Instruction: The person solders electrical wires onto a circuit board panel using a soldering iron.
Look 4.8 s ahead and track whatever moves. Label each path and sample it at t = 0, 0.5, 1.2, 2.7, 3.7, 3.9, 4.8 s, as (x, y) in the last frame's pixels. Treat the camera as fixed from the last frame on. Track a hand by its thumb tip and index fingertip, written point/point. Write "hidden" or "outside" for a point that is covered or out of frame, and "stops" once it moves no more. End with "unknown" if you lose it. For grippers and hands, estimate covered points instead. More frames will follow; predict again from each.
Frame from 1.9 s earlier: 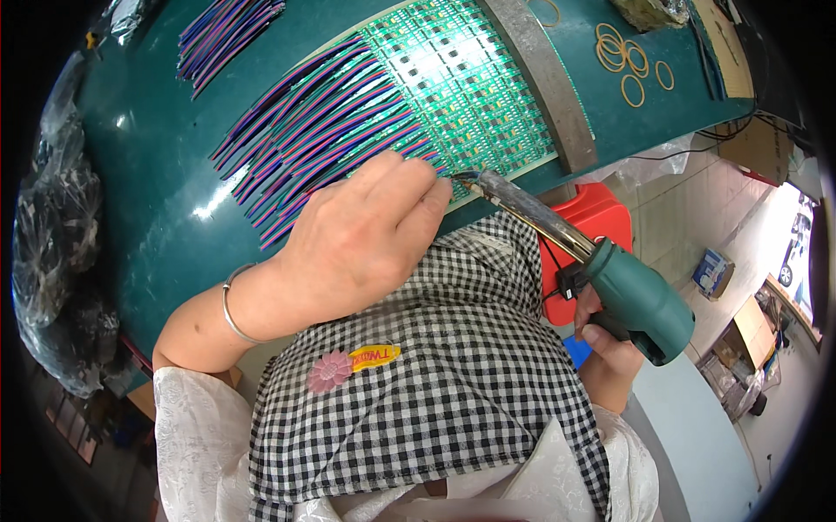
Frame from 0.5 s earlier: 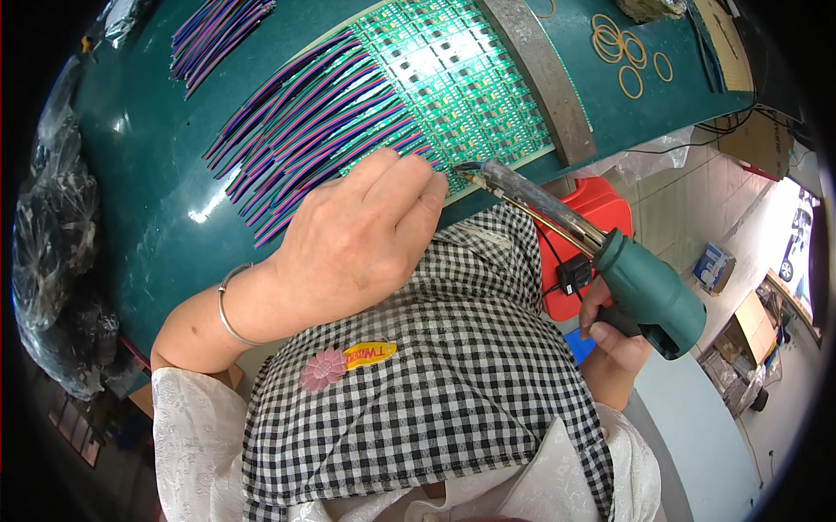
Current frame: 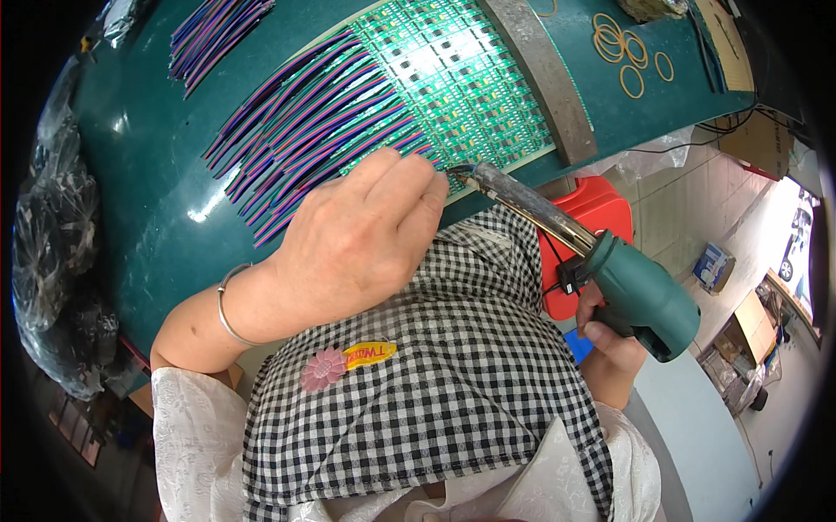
green soldering gun: (628, 274) (630, 275) (635, 280) (765, 145) (735, 225) (724, 216) (647, 303)
left hand: (412, 218)/(437, 183) (412, 220)/(435, 182) (418, 218)/(437, 185) (352, 208)/(352, 186) (265, 39)/(265, 28) (268, 35)/(265, 24) (415, 206)/(438, 181)
right hand: (592, 325)/(608, 267) (585, 336)/(608, 277) (596, 329)/(606, 275) (747, 169)/(731, 122) (668, 282)/(693, 210) (651, 281)/(684, 214) (593, 348)/(614, 286)

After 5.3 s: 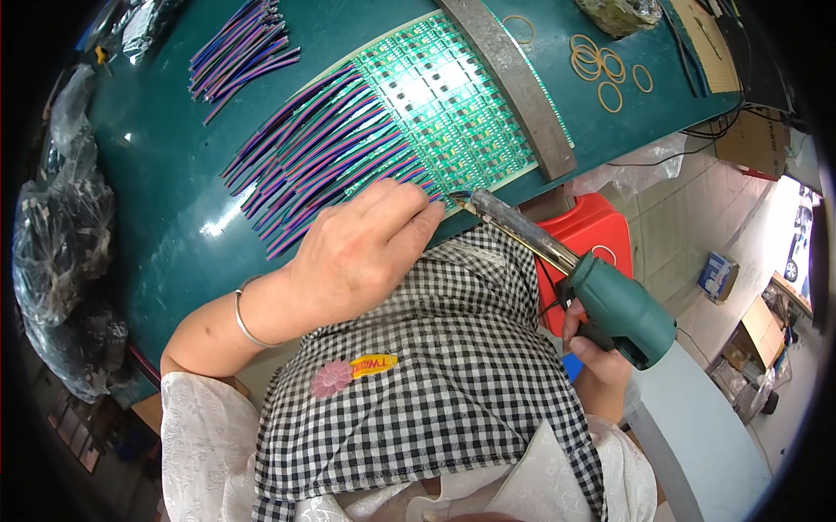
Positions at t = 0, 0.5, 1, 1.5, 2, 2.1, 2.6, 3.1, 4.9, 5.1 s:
green soldering gun: (610, 295) (634, 290) (624, 297) (617, 299) (626, 296) (623, 298) (631, 295) (631, 293) (629, 287) (645, 282)
right hand: (569, 338)/(575, 321) (590, 348)/(597, 293) (582, 349)/(594, 287) (574, 339)/(588, 303) (587, 346)/(599, 283) (584, 346)/(596, 292) (594, 347)/(600, 285) (590, 345)/(600, 274) (596, 343)/(598, 283) (603, 343)/(605, 283)

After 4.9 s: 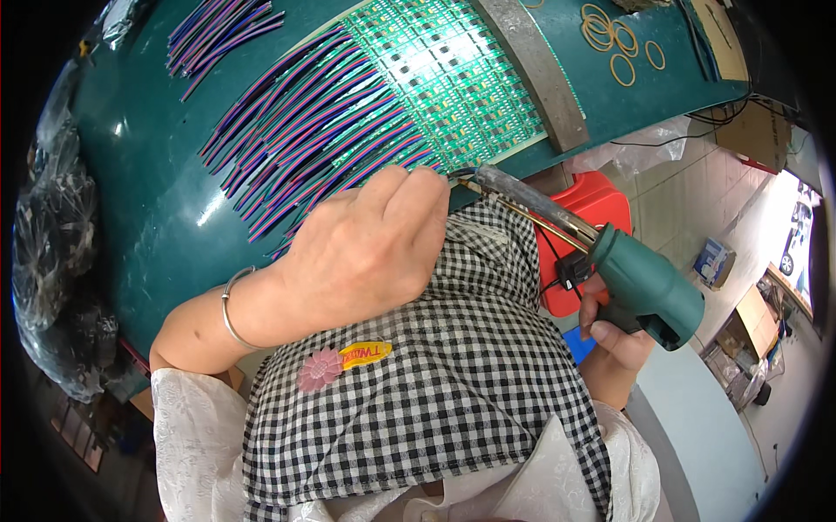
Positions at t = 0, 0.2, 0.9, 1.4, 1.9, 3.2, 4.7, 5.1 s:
green soldering gun: (636, 269) (652, 264) (654, 265) (652, 259) (673, 247) (760, 141) (681, 162) (663, 144)
multicolored ribbon wire: (278, 252) (276, 254) (279, 252) (277, 252) (277, 251) (369, 205) (368, 239) hidden
left hand: (411, 220)/(439, 181) (409, 221)/(437, 178) (410, 224)/(433, 183) (406, 224)/(436, 181) (408, 224)/(438, 181) (324, 248)/(351, 199) (276, 36)/(270, 32) (348, 21)/(368, 4)
right hand: (601, 327)/(604, 263) (609, 327)/(610, 263) (611, 323)/(613, 257) (604, 324)/(613, 255) (627, 310)/(626, 248) (732, 189)/(715, 129) (623, 237)/(638, 163) (599, 230)/(616, 151)

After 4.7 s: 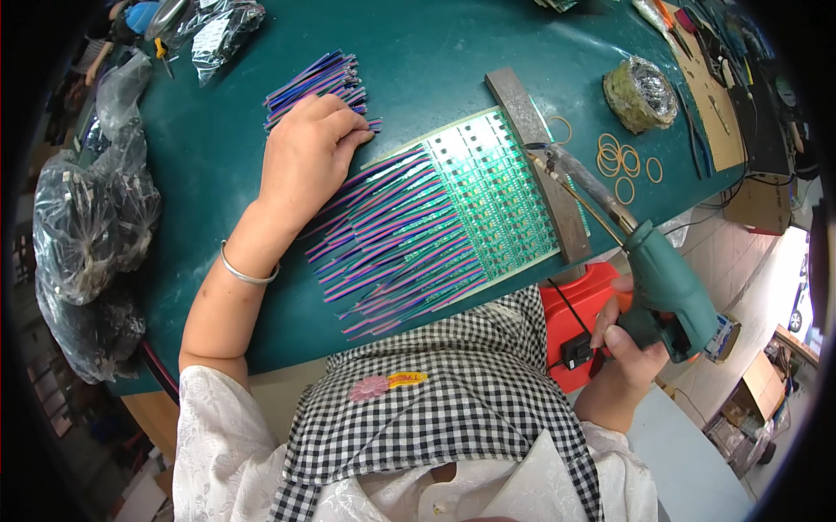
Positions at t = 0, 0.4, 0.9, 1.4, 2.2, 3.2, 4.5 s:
green soldering gun: (661, 268) (646, 255) (618, 265) (617, 262) (617, 256) (643, 236) (654, 236)
multicolored ribbon wire: (368, 124) (368, 131) (368, 140) (368, 150) (371, 148) (361, 144) (360, 145)
left hand: (361, 128)/(358, 124) (430, 143)/(447, 133) (435, 177)/(448, 163) (441, 185)/(453, 170) (446, 179)/(458, 167) (444, 175)/(450, 163) (440, 180)/(448, 165)
right hand: (609, 327)/(628, 269) (591, 323)/(611, 262) (569, 336)/(581, 284) (572, 331)/(582, 287) (573, 329)/(588, 279) (599, 309)/(615, 249) (601, 314)/(614, 248)

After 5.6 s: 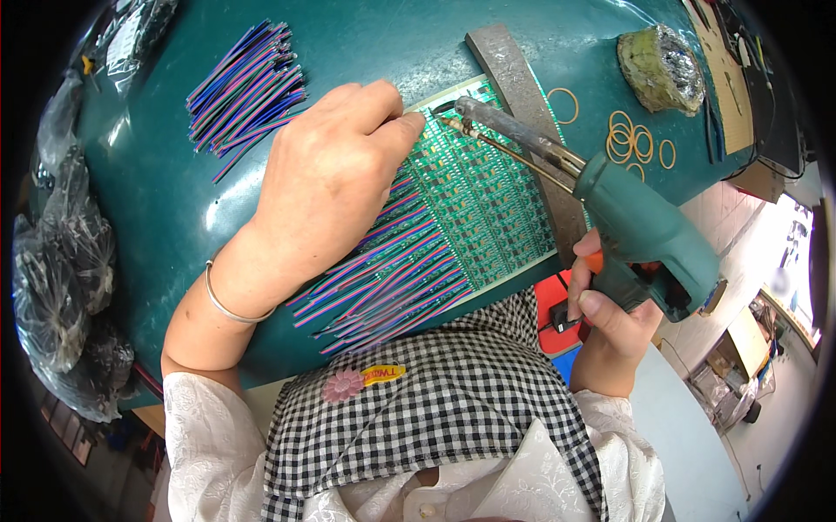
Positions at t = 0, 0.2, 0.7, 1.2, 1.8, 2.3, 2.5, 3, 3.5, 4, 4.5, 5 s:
green soldering gun: (634, 213) (635, 214) (647, 211) (624, 204) (727, 222) (749, 218) (738, 229) (687, 225) (659, 224) (576, 173) (511, 227) (534, 194)
green circuit board panel: (469, 184) (469, 184) (469, 184) (469, 184) (469, 184) (469, 184) (469, 184) (469, 184) (469, 184) (469, 184) (437, 201) (433, 201)
flat metal bar: (537, 124) (537, 124) (537, 124) (537, 124) (537, 124) (537, 124) (537, 124) (537, 124) (537, 124) (537, 124) (491, 135) (503, 136)
multicolored ribbon wire: (294, 116) (297, 114) (300, 114) (295, 108) (323, 103) (389, 123) (326, 163) (327, 163) (327, 163) (327, 163) (327, 163) hidden
multicolored ribbon wire: hidden hidden hidden hidden hidden hidden (286, 116) (294, 89) (334, 81) hidden hidden hidden
left hand: (394, 141)/(409, 123) (393, 138)/(415, 122) (398, 143)/(414, 126) (393, 139)/(402, 121) (405, 148)/(415, 126) (349, 149)/(373, 126) (291, 161)/(298, 139) (324, 91)/(318, 74) (340, 81)/(331, 75) (437, 192)/(437, 174) (413, 227)/(410, 214) (399, 173)/(414, 147)
right hand: (584, 299)/(603, 218) (582, 295)/(604, 213) (592, 296)/(609, 215) (576, 288)/(597, 208) (667, 288)/(666, 208) (710, 245)/(708, 192) (686, 265)/(690, 201) (617, 286)/(634, 210) (590, 287)/(607, 213) (555, 198)/(597, 155) (522, 237)/(541, 188) (522, 203)/(563, 168)

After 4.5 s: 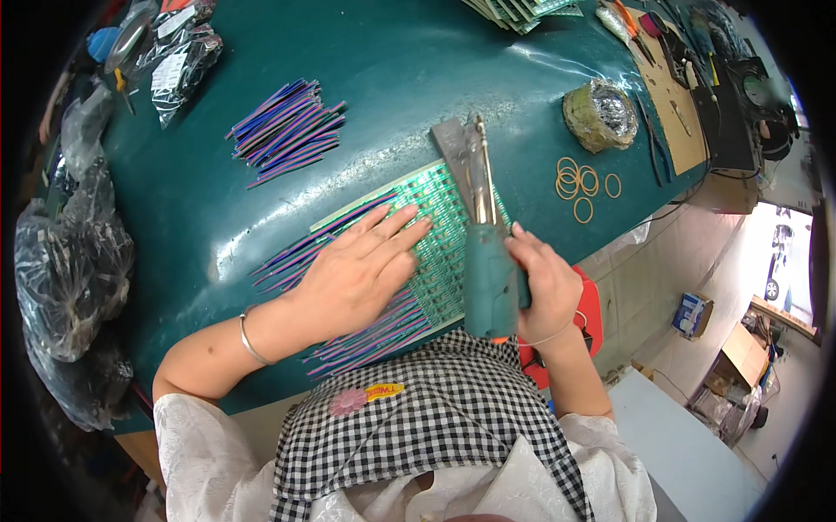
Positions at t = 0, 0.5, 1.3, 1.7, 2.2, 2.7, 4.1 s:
green soldering gun: (490, 271) (508, 242) (571, 291) (558, 280) (548, 276) (561, 273) (698, 241)
flat metal bar: (469, 193) (480, 195) (502, 192) stops
left hand: (406, 273)/(404, 261) (395, 227)/(407, 205) (382, 218)/(396, 205) stops
right hand: (501, 280)/(513, 236) (499, 250)/(530, 217) (532, 352)/(532, 286) (514, 339)/(519, 295) (507, 332)/(514, 316) (523, 335)/(526, 286) (675, 273)/(660, 232)

